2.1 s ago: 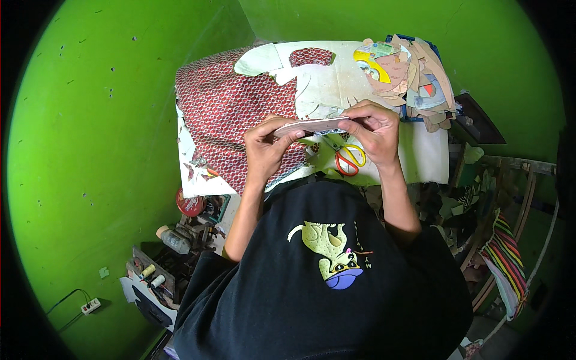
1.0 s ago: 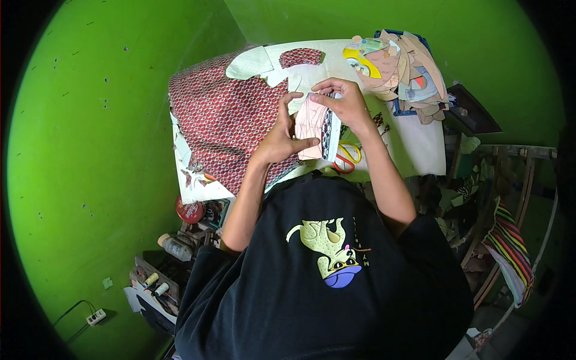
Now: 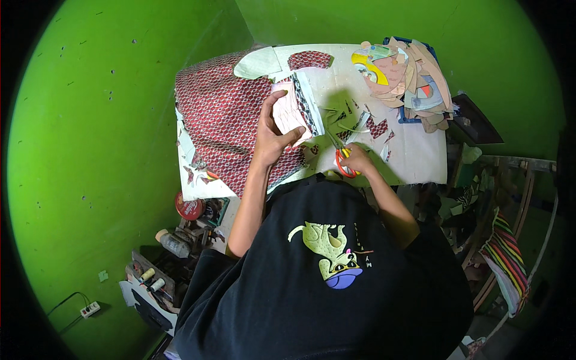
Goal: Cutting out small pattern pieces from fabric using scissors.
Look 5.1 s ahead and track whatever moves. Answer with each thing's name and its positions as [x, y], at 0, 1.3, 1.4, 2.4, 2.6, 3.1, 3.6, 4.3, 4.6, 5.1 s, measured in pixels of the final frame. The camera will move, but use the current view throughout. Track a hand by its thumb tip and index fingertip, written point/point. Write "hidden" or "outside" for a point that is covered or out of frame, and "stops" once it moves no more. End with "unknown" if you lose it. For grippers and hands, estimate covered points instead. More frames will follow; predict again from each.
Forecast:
scissors with orange and yellow handles: [340, 151] [334, 163] [334, 163] [334, 158] [333, 157] [332, 155] stops
pale pink paper pattern template: [291, 113] [297, 112] [297, 112] [299, 109] [298, 110] [302, 114] [304, 118] [312, 123] [311, 124] [315, 128]
curved red patterned fabric piece: [301, 104] [310, 101] [311, 101] [313, 97] [312, 97] [317, 101] [313, 97] [295, 82] [292, 84] [303, 85]
white-edged fabric strip: [311, 103] [322, 100] [322, 99] [326, 96] [323, 96] [328, 101] [327, 101] [329, 100] [325, 100] [334, 105]
left hand: [305, 132]/[285, 94] [316, 136]/[292, 89] [316, 136]/[291, 89] [320, 134]/[295, 87] [320, 135]/[295, 88] [323, 140]/[300, 91] [300, 103]/[282, 83] [310, 105]/[307, 94] [308, 106]/[307, 95] [315, 108]/[314, 96]
right hand: [338, 164]/[346, 146] [336, 176]/[323, 161] [337, 177]/[324, 161] [325, 179]/[331, 158] [321, 180]/[338, 163] [327, 171]/[332, 158] [320, 177]/[340, 159] [320, 167]/[329, 147] [318, 166]/[327, 147] [328, 162]/[328, 130]

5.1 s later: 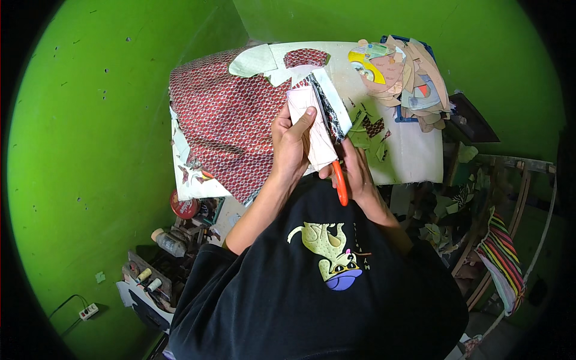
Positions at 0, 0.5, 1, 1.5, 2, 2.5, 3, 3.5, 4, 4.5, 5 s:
scissors with orange and yellow handles: [336, 157] [334, 150] [336, 141] [334, 140] [346, 160] [345, 160] [345, 161] [345, 161] [358, 142] [367, 126] [343, 133]
pale pink paper pattern template: [313, 129] [314, 135] [318, 139] [304, 132] [290, 149] [292, 150] [293, 150] [293, 154] [294, 140] [309, 137] [308, 161]
curved red patterned fabric piece: [301, 85] [307, 92] [315, 97] [306, 90] [319, 119] hidden hidden hidden hidden hidden hidden
white-edged fabric strip: [333, 105] [337, 112] [343, 113] [342, 116] hidden hidden hidden hidden hidden hidden hidden
left hand: [313, 108]/[312, 95] [319, 117]/[319, 105] [324, 121]/[326, 110] [310, 116]/[310, 96] [308, 144]/[315, 128] [311, 150]/[319, 134] [311, 147]/[319, 134] [312, 153]/[323, 138] [313, 135]/[316, 118] [300, 128]/[285, 115] [325, 161]/[329, 155]
right hand: [326, 163]/[326, 130] [313, 173]/[325, 140] [319, 171]/[332, 134] [329, 171]/[332, 141] [356, 191]/[337, 152] [356, 201]/[338, 151] [341, 194]/[340, 162] [342, 184]/[341, 159] [340, 167]/[345, 145] [338, 138]/[355, 115] [322, 146]/[336, 123]

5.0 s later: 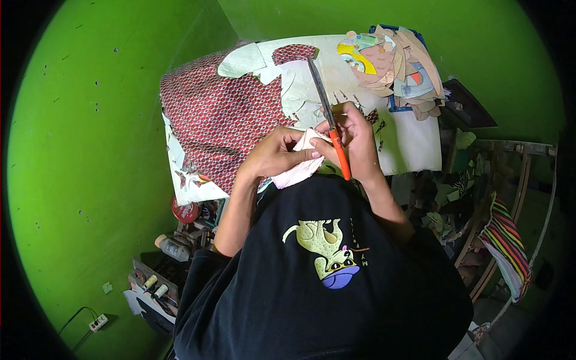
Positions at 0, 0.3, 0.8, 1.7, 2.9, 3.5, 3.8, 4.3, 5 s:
scissors with orange and yellow handles: [332, 128] [349, 139] [349, 158] [345, 169] [341, 150] stops
pale pink paper pattern template: [300, 158] [296, 160] [294, 157] [291, 167] [316, 119] [314, 114] [314, 112] [318, 123] [312, 119]
curved red patterned fabric piece: hidden [319, 154] hidden hidden hidden hidden [315, 99] [320, 109] [316, 85]
left hand: [318, 157]/[321, 150] [310, 159]/[314, 148] [310, 160]/[314, 147] [306, 170]/[311, 156] [305, 105]/[309, 103] [295, 110]/[299, 110] [293, 107]/[295, 107] [302, 112]/[302, 109] [292, 85]/[294, 87]
right hand: [313, 142]/[326, 118] [333, 165]/[344, 128] [338, 195]/[349, 153] [333, 210]/[343, 155] [339, 146]/[341, 137] [333, 143]/[332, 136] [330, 115]/[331, 111] [326, 117]/[330, 115] [335, 85]/[334, 87]

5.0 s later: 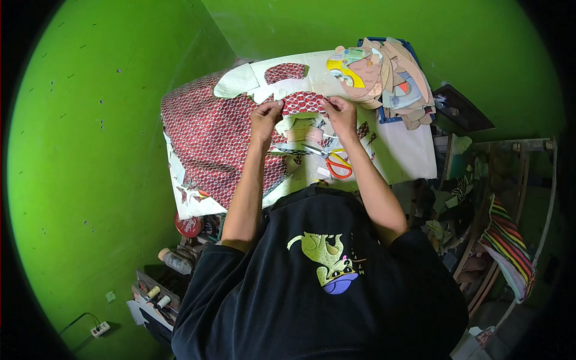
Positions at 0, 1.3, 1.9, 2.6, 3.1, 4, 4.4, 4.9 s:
pale pink paper pattern template: [304, 135] [304, 135] [304, 135] [298, 135] [307, 145] [315, 136] [293, 144] [293, 148]
curved red patterned fabric piece: [303, 103] [287, 75] stops
left hand: [281, 104]/[283, 106] [267, 77]/[268, 78] [270, 78]/[268, 79] [287, 136]/[286, 131] [287, 163]/[284, 157] [295, 150]/[286, 136] [286, 138]/[290, 134] [288, 153]/[295, 141]
right hand: [322, 101]/[322, 103] [304, 73]/[306, 74] [303, 74]/[306, 75] [307, 139]/[304, 131] [304, 143]/[305, 147] [318, 135]/[308, 133] [313, 146]/[290, 141] [310, 142]/[312, 121]

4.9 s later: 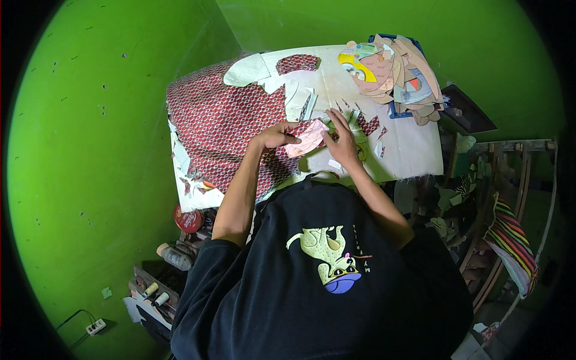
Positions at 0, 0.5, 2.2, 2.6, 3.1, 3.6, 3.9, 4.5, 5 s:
scissors with orange and yellow handles: [342, 161] [342, 161] [342, 161] [342, 161] [341, 152] [343, 150] [343, 154] [320, 195] [308, 182]
left hand: [300, 144]/[307, 132] [301, 140]/[306, 130] [305, 141]/[309, 134] [304, 140]/[310, 133] [302, 138]/[306, 130] [305, 145]/[302, 137] [306, 148]/[301, 139] [307, 148]/[304, 142] [307, 149]/[309, 144]
right hand: [324, 132]/[327, 111] [327, 140]/[319, 123] [321, 134]/[322, 117] [320, 131]/[321, 115] [334, 150]/[342, 138] [351, 163]/[353, 149] [349, 168]/[354, 152] [304, 209]/[323, 186] [296, 196]/[312, 179]

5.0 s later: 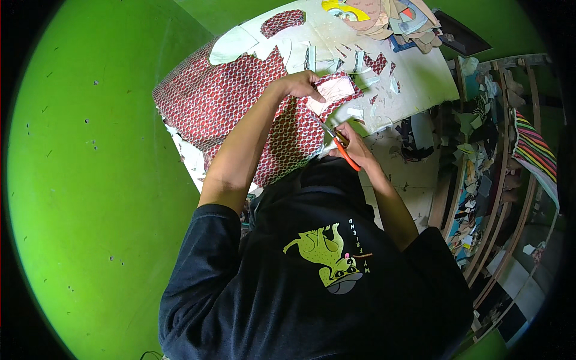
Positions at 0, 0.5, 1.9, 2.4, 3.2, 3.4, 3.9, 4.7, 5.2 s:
scissors with orange and yellow handles: [335, 138] [336, 135] [326, 125] [338, 115] [354, 96] [354, 96] [354, 96] [352, 95] [355, 90]
pale pink paper pattern template: [330, 93] [328, 93] [329, 85] [317, 77] [319, 78] [322, 78] [326, 73] [299, 53] [301, 51]
rough-cut red patterned fabric piece: hidden hidden [339, 88] [328, 80] [329, 83] [333, 83] [336, 77] [310, 46] [313, 44]
left hand: [325, 103]/[324, 97] [322, 101]/[322, 96] [322, 97]/[324, 92] [316, 89]/[316, 82] [318, 92]/[316, 84] [320, 90]/[320, 83] [332, 79]/[330, 71] [310, 56]/[302, 53] [310, 55]/[304, 51]
right hand: [328, 155]/[338, 133] [328, 150]/[341, 136] [318, 136]/[332, 125] [330, 126]/[343, 107] [350, 64]/[342, 66] [333, 63]/[331, 57] [327, 56]/[327, 51] [355, 113]/[351, 90] [354, 88]/[340, 88]

